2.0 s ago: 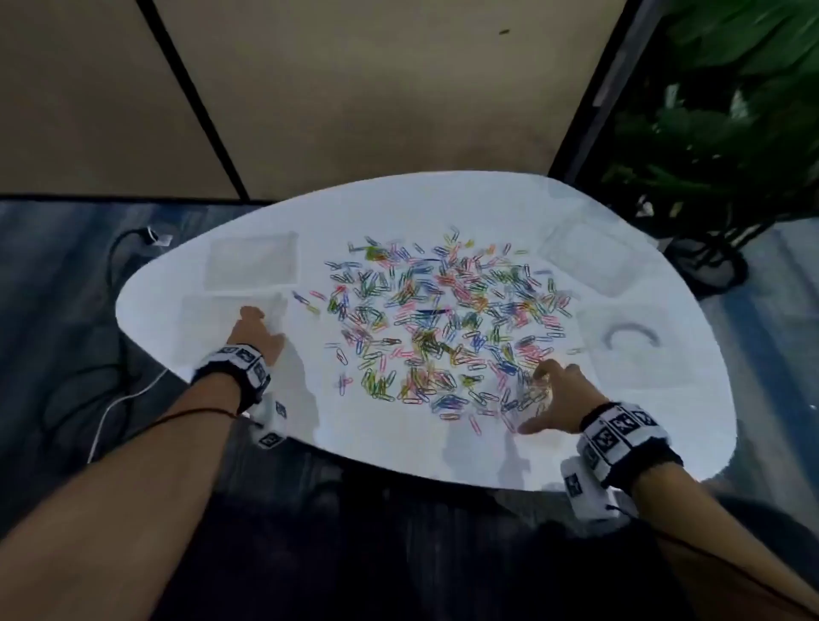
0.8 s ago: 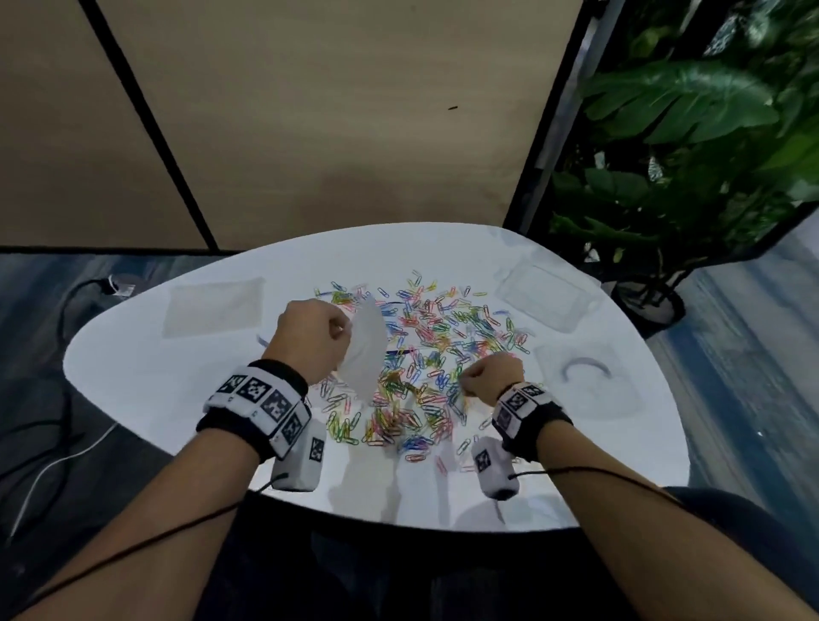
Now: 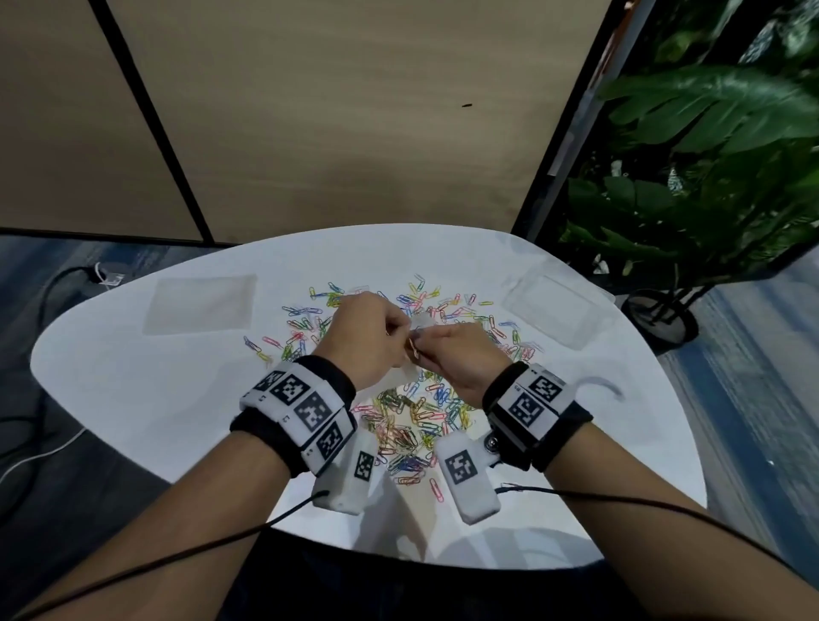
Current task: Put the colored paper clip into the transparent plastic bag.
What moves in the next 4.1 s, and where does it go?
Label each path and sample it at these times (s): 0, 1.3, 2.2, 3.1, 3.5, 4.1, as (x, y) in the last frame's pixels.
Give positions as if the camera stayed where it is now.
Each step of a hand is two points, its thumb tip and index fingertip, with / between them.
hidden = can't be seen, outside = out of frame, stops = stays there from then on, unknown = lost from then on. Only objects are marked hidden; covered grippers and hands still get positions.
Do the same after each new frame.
transparent plastic bag: (408, 359) (300, 376) (340, 391) (289, 373) (282, 377) (330, 380)
pinch of colored paper clips: hidden hidden hidden hidden (374, 425) (362, 339)
left hand: (397, 327)/(398, 343) (284, 333)/(287, 342) (327, 339)/(340, 349) (264, 329)/(268, 350) (258, 335)/(265, 355) (309, 336)/(311, 357)
right hand: (417, 347)/(407, 341) (427, 441)/(420, 446) (359, 361)/(349, 351) (390, 489)/(395, 425) (394, 451)/(381, 446) (372, 338)/(366, 330)

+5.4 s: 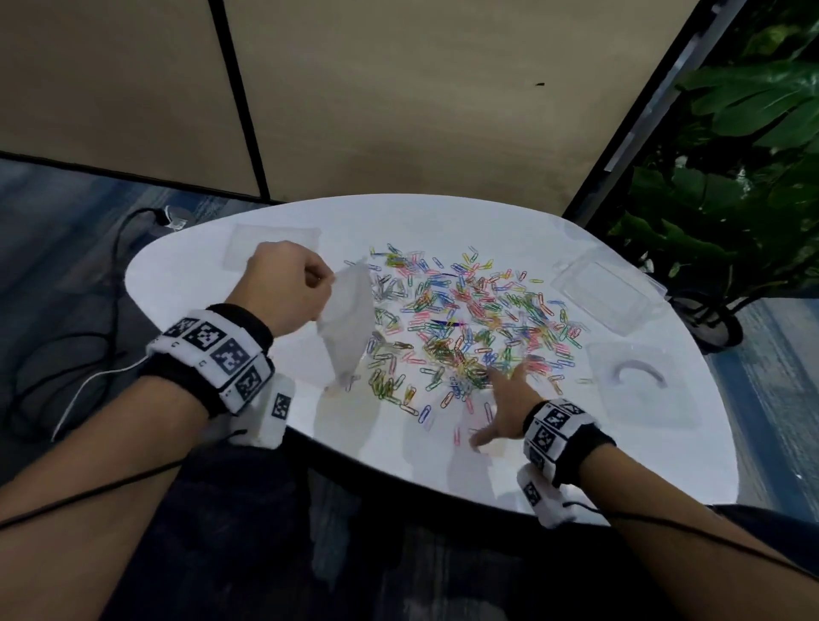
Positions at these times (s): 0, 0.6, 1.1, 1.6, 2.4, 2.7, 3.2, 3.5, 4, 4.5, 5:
transparent plastic bag: (347, 320) (330, 346) (361, 346) (345, 372) (314, 341) (310, 339) (332, 348) (335, 365) (332, 376) (329, 344) (341, 345)
pinch of colored paper clips: hidden (459, 371) (402, 311) (366, 343) hidden hidden hidden hidden hidden hidden hidden
pinch of colored paper clips: hidden hidden hidden hidden hidden hidden (407, 329) (358, 319) hidden hidden hidden
left hand: (325, 279)/(332, 287) (328, 323)/(332, 332) (355, 324)/(357, 332) (353, 329)/(362, 336) (289, 305)/(303, 315) (286, 305)/(300, 314) (318, 311)/(329, 323) (330, 319)/(344, 327) (333, 321)/(345, 329) (310, 307)/(327, 317) (325, 314)/(340, 319)
right hand: (471, 441)/(494, 368) (476, 374)/(466, 376) (412, 306)/(407, 297) (371, 352)/(363, 337) (360, 374)/(344, 368) (395, 401)/(363, 377) (410, 338)/(409, 330) (359, 330)/(357, 320) (359, 344)/(343, 336) (397, 433)/(378, 395) (447, 392)/(427, 362)

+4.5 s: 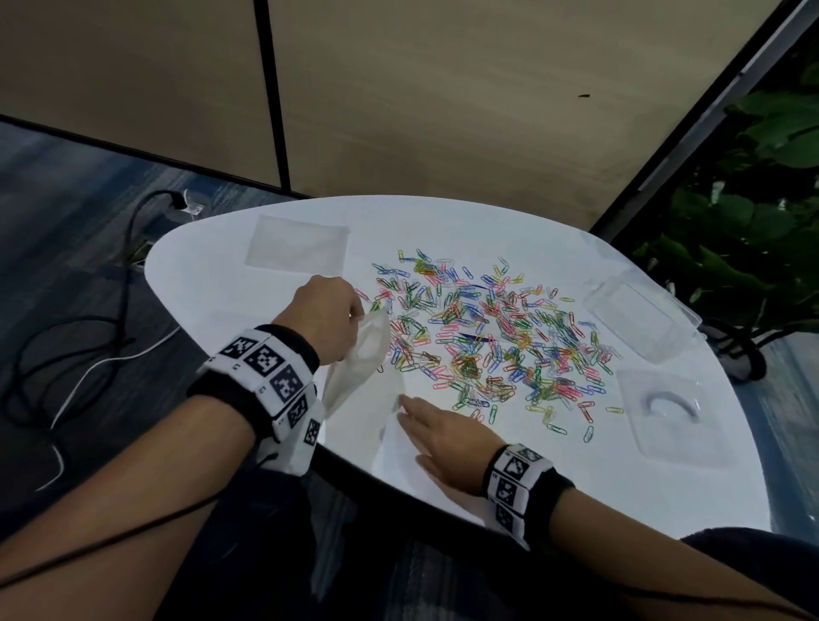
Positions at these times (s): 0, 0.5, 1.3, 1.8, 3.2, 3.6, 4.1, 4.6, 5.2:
transparent plastic bag: (362, 356) (375, 358) (404, 389) (413, 395) (413, 376) (414, 379) (405, 370) (404, 366) (414, 376)
left hand: (346, 316)/(362, 327) (361, 324)/(375, 330) (412, 338)/(415, 353) (420, 343)/(429, 361) (402, 335)/(417, 342) (414, 333)/(423, 342) (395, 326)/(411, 332) (397, 325)/(412, 330) (409, 332)/(421, 338)
right hand: (422, 453)/(403, 410) (472, 410)/(453, 378) (443, 355)/(435, 353) (439, 379)/(423, 385) (489, 361)/(489, 365) (442, 338)/(435, 334) (452, 362)/(437, 358) (480, 405)/(466, 365) (511, 370)/(504, 368)

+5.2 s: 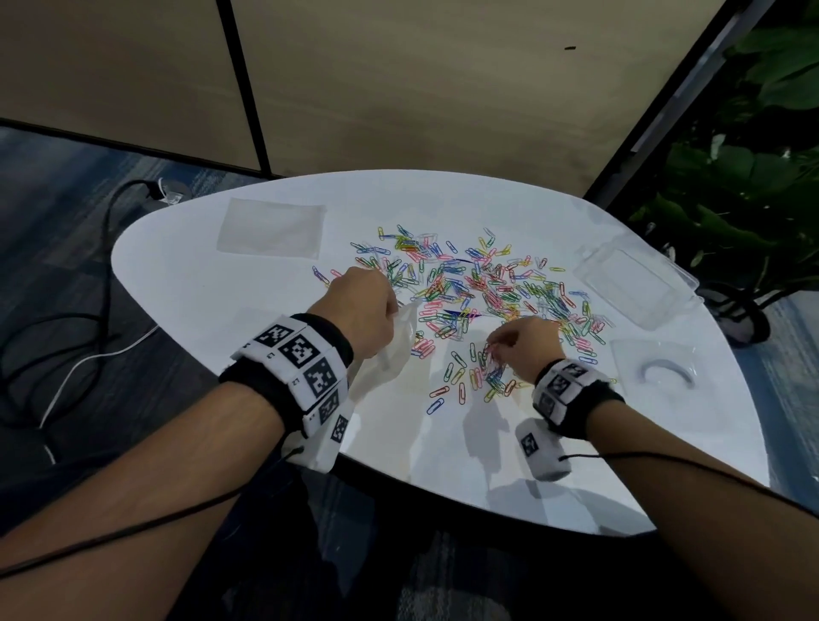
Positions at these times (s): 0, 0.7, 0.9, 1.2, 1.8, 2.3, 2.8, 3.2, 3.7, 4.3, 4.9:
transparent plastic bag: (389, 356) (380, 368) (378, 369) (383, 350) (405, 357) (424, 374) (431, 387) (431, 388) (421, 383) (419, 365) (413, 362)
left hand: (380, 310)/(395, 316) (378, 313)/(393, 325) (380, 316)/(394, 323) (373, 302)/(386, 308) (400, 318)/(411, 317) (421, 335)/(430, 344) (449, 328)/(453, 330) (439, 326)/(446, 335) (432, 323)/(440, 327) (410, 322)/(423, 321) (400, 318)/(416, 326)
right hand: (497, 345)/(490, 344) (399, 333)/(397, 333) (405, 340)/(385, 343) (443, 351)/(424, 340) (512, 379)/(493, 350) (520, 325)/(518, 318) (455, 355)/(444, 339) (464, 346)/(444, 343) (458, 346)/(439, 354) (527, 390)/(519, 349) (517, 345)/(517, 348)

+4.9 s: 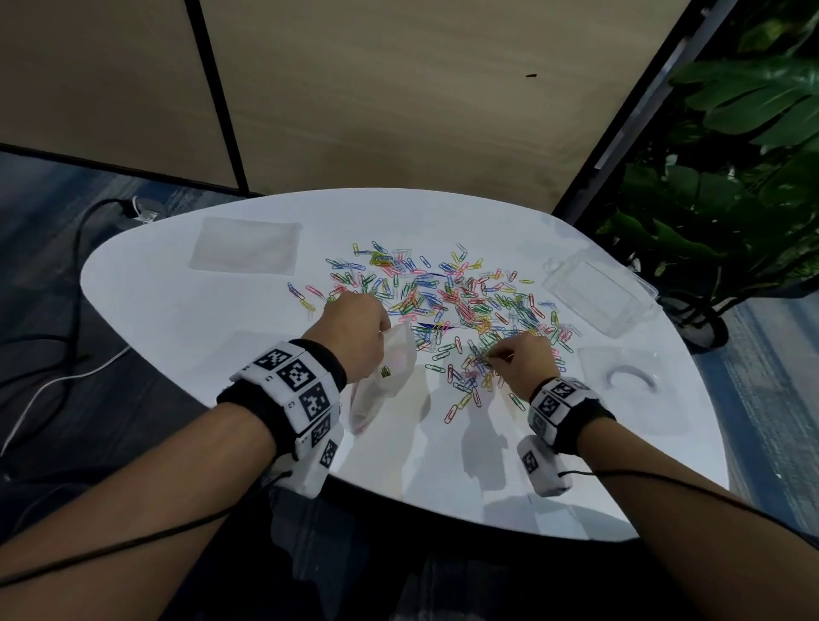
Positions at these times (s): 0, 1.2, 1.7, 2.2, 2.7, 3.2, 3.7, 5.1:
transparent plastic bag: (384, 374) (384, 393) (378, 373) (377, 374) (383, 378) (372, 387) (381, 375) (376, 378)
pinch of colored paper clips: hidden hidden hidden (471, 367) (411, 332) hidden hidden hidden
left hand: (370, 332)/(387, 339) (388, 335)/(400, 334) (361, 331)/(380, 338) (362, 331)/(378, 333) (368, 334)/(380, 344) (371, 335)/(384, 348) (360, 338)/(370, 357) (362, 335)/(372, 343)
right hand: (488, 356)/(488, 358) (421, 365)/(395, 362) (448, 396)/(442, 355) (480, 362)/(476, 373) (415, 319)/(411, 320) (392, 354)/(383, 350) (428, 348)/(435, 329) (452, 315)/(452, 321)

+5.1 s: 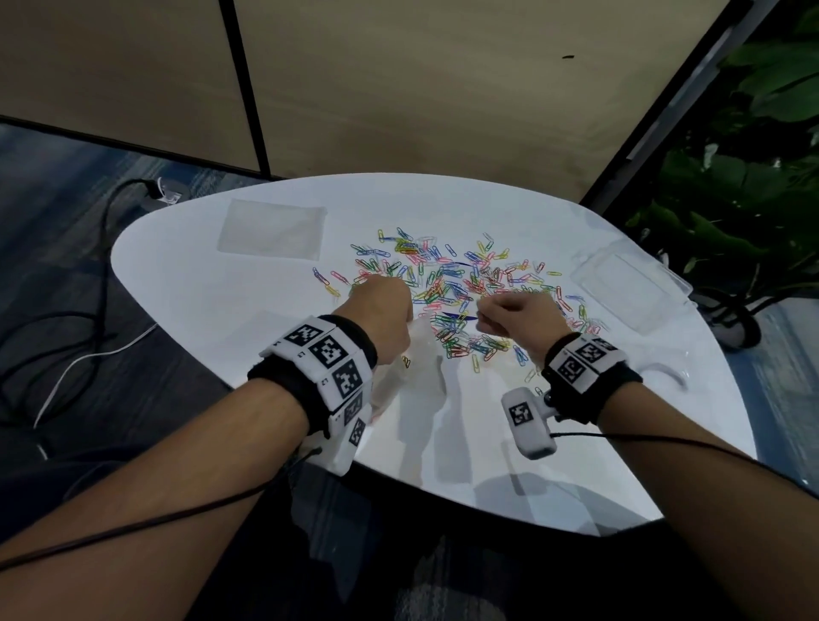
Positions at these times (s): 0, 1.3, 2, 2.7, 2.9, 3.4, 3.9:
left hand: (391, 323)/(401, 331) (371, 320)/(384, 323) (394, 321)/(401, 325) (397, 325)/(412, 323) (397, 327)/(413, 331) (378, 322)/(393, 326) (381, 321)/(393, 324)
right hand: (481, 305)/(480, 311) (469, 357)/(456, 339) (449, 305)/(441, 309) (411, 351)/(409, 360) (416, 353)/(400, 355) (427, 404)/(419, 364) (497, 382)/(478, 344)

